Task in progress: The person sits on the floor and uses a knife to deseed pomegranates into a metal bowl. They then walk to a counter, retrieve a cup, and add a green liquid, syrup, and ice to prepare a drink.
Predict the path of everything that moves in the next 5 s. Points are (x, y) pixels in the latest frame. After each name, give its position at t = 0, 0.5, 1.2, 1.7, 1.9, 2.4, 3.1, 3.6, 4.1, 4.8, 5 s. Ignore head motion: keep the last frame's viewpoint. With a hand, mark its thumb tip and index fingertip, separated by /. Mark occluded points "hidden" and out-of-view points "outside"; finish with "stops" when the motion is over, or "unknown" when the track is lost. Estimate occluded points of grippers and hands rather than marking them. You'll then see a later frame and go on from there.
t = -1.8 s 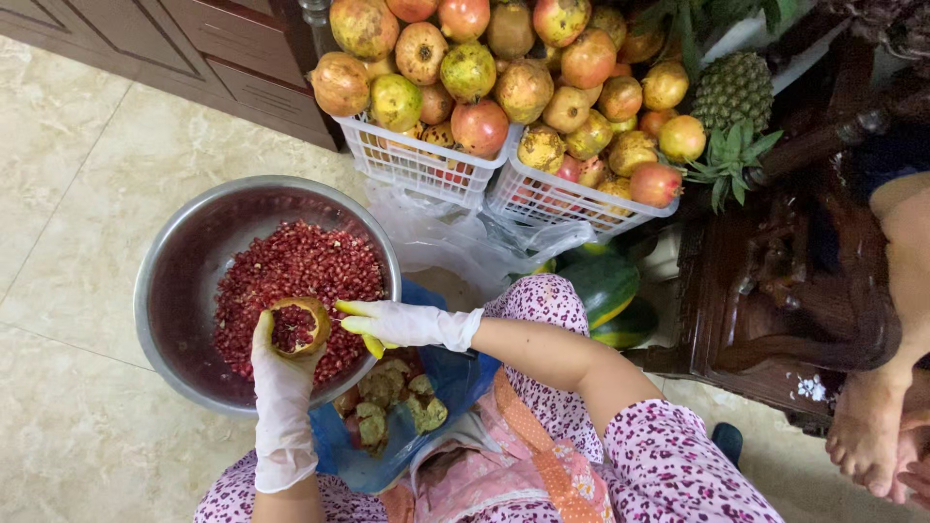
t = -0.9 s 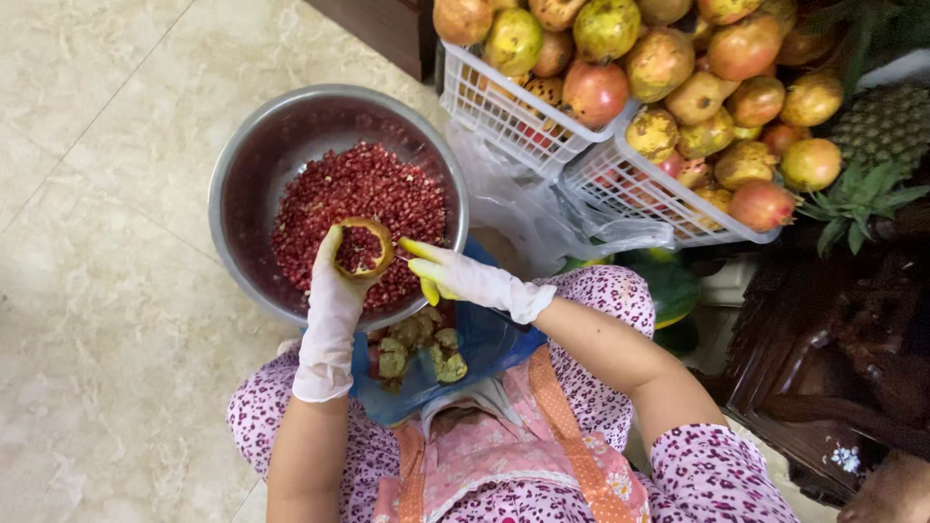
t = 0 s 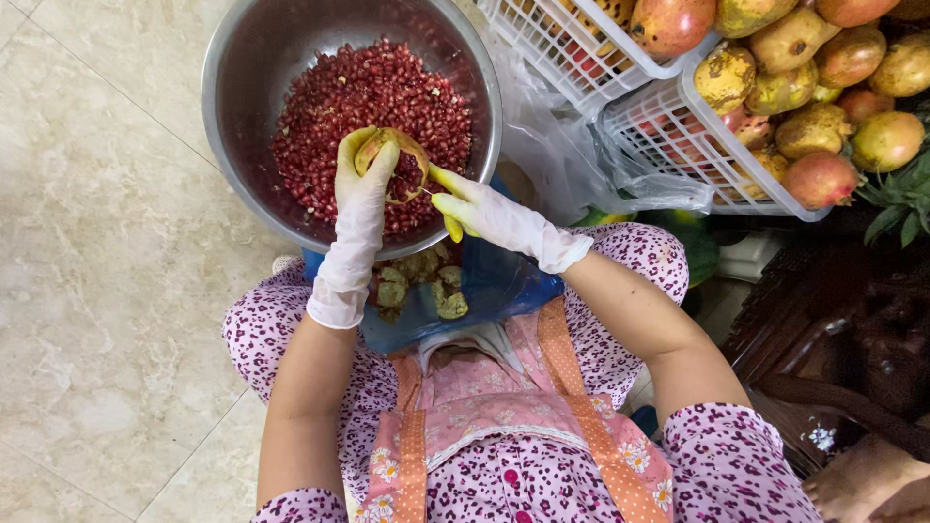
cut yellow pomegranate: (392, 166) (394, 172) (377, 161) (384, 156) (390, 153) (389, 168) (387, 156) (389, 155) (391, 167) (383, 148) (389, 150)
left hand: (392, 149)/(376, 129) (374, 144)/(383, 137) (340, 145)/(362, 134) (395, 155)/(364, 131) (402, 151)/(368, 123) (346, 137)/(389, 140) (370, 145)/(366, 122) (394, 154)/(364, 124) (375, 151)/(383, 135) (369, 149)/(354, 128) (377, 146)/(363, 121)
right hand: (436, 202)/(423, 168) (436, 208)/(422, 154) (435, 213)/(427, 164) (431, 199)/(422, 161) (427, 195)/(422, 143) (441, 189)/(425, 130) (433, 197)/(420, 163) (440, 191)/(423, 163) (439, 203)/(430, 150) (432, 197)/(416, 165) (436, 191)/(419, 162)

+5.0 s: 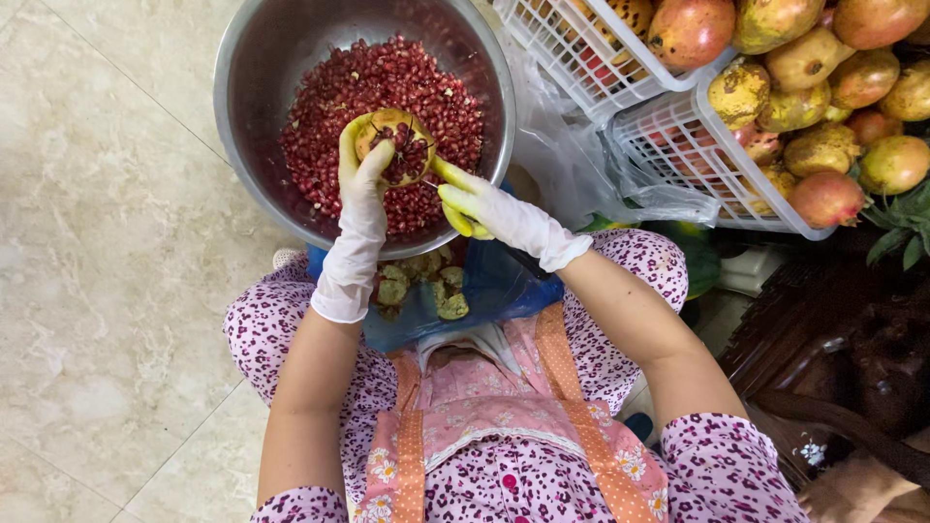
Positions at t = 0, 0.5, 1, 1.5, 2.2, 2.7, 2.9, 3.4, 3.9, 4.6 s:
cut yellow pomegranate: (397, 148) (401, 151) (398, 144) (398, 142) (400, 157) (407, 143) (407, 141) (409, 157) (418, 144) (399, 152)
black-handled knife: (480, 221) (483, 223) (486, 225) (490, 226) (492, 231) (493, 235) (497, 236) (476, 235) (458, 234) hidden
left hand: (385, 145)/(372, 118) (397, 140)/(385, 123) (367, 130)/(387, 122) (412, 148)/(378, 113) (362, 129)/(410, 137) (395, 139)/(375, 122) (420, 147)/(386, 118) (371, 126)/(428, 145) (421, 135)/(397, 117) (340, 123)/(378, 112)
right hand: (443, 193)/(426, 162) (443, 198)/(436, 143) (447, 190)/(439, 142) (441, 185)/(433, 157) (447, 181)/(439, 134) (443, 185)/(428, 158) (442, 185)/(439, 149) (442, 192)/(438, 153) (430, 122)/(420, 122) (410, 150)/(411, 126)

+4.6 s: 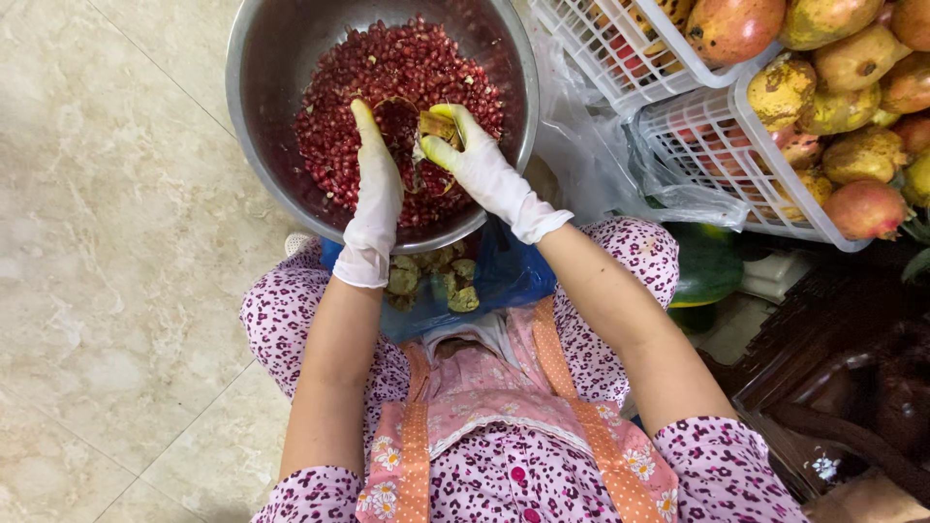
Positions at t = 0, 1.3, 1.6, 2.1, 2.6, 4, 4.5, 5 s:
cut yellow pomegranate: (416, 142) (421, 134) (429, 143) (413, 116) (401, 106) (402, 120) (408, 116) (416, 118)
black-handled knife: hidden (495, 219) (500, 218) (504, 210) hidden (455, 166) (442, 150) (437, 186)
left hand: (356, 110)/(395, 98) (390, 112)/(391, 97) (402, 123)/(400, 111) (368, 96)/(368, 80) (413, 131)/(372, 93) (413, 134)/(420, 113) (392, 114)/(417, 102) (397, 123)/(416, 119)
right hand: (428, 141)/(430, 115) (453, 116)/(449, 125) (443, 120)/(447, 99) (478, 96)/(477, 91) (552, 99)/(528, 90) (443, 229)/(439, 221) (450, 215)/(445, 202) (454, 225)/(451, 208)

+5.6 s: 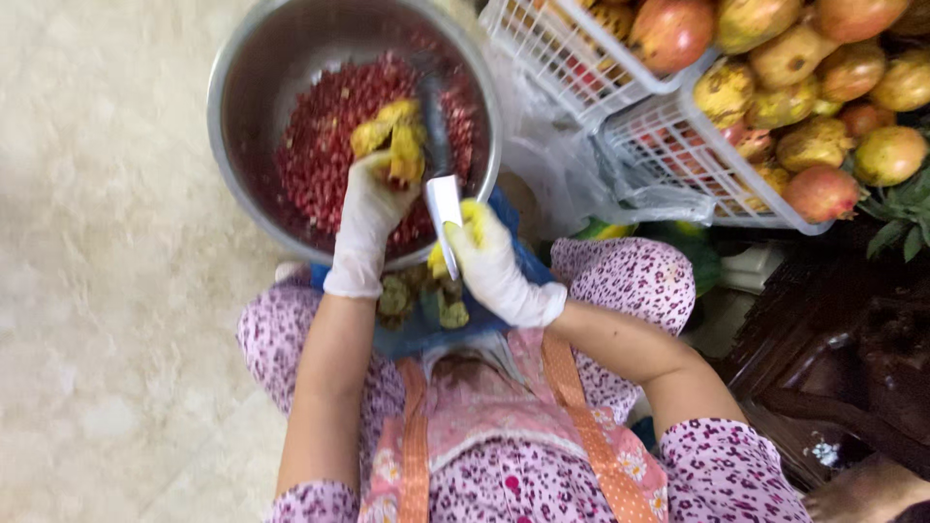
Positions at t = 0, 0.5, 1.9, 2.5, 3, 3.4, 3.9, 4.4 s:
cut yellow pomegranate: (392, 139) (404, 139) (397, 115) (404, 134) (397, 151) (343, 72) outside hidden
black-handled knife: (439, 171) (436, 183) (444, 126) (444, 78) hidden hidden hidden hidden
left hand: (411, 168)/(411, 150) (395, 153)/(403, 141) (431, 159)/(415, 139) (387, 136)/(364, 97) (347, 187)/(352, 159) unknown
right hand: (444, 225)/(439, 219) (454, 219)/(447, 214) (455, 159)/(455, 146) (432, 156)/(457, 90) (368, 205)/(428, 121) outside outside unknown

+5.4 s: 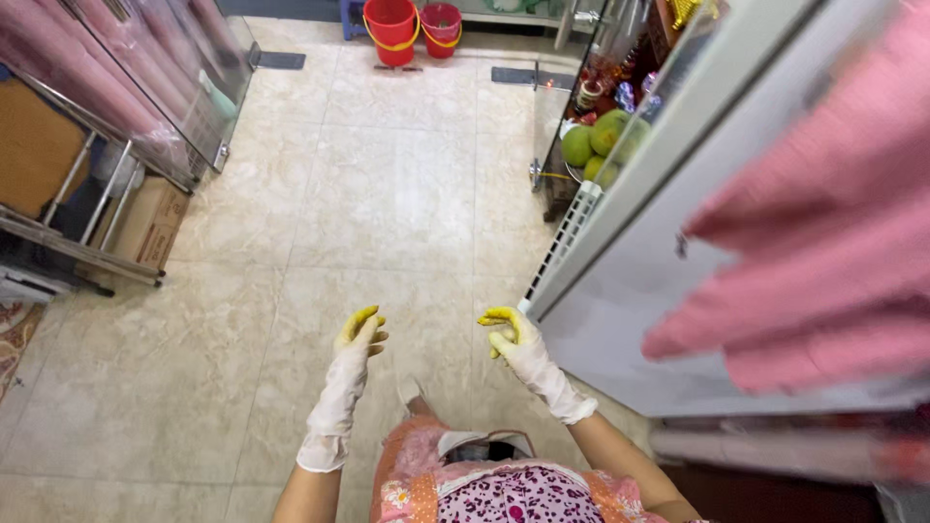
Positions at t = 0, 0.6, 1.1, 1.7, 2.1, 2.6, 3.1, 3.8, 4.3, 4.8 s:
left hand: (374, 319)/(377, 308) (445, 79)/(451, 81) outside/(388, 4) outside outside outside outside outside outside outside
right hand: (499, 340)/(494, 320) (505, 146)/(510, 140) (449, 12)/(448, 10) outside outside outside outside unknown

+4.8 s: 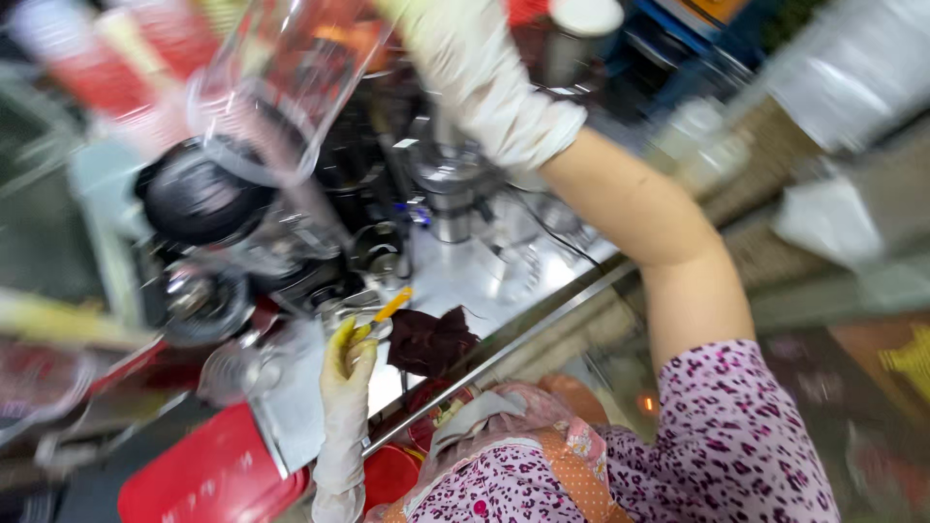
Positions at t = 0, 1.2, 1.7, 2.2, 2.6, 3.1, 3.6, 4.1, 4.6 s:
clear plastic cup with red print: (283, 80) outside (461, 308) hidden hidden hidden hidden hidden hidden
left hand: (374, 352)/(357, 324) outside/(563, 451) (427, 350)/(383, 297) unknown
right hand: (406, 107)/(426, 2) outside/(796, 506) (503, 362)/(555, 255) (523, 233)/(547, 166) (624, 334)/(659, 292) outside outside outside outside

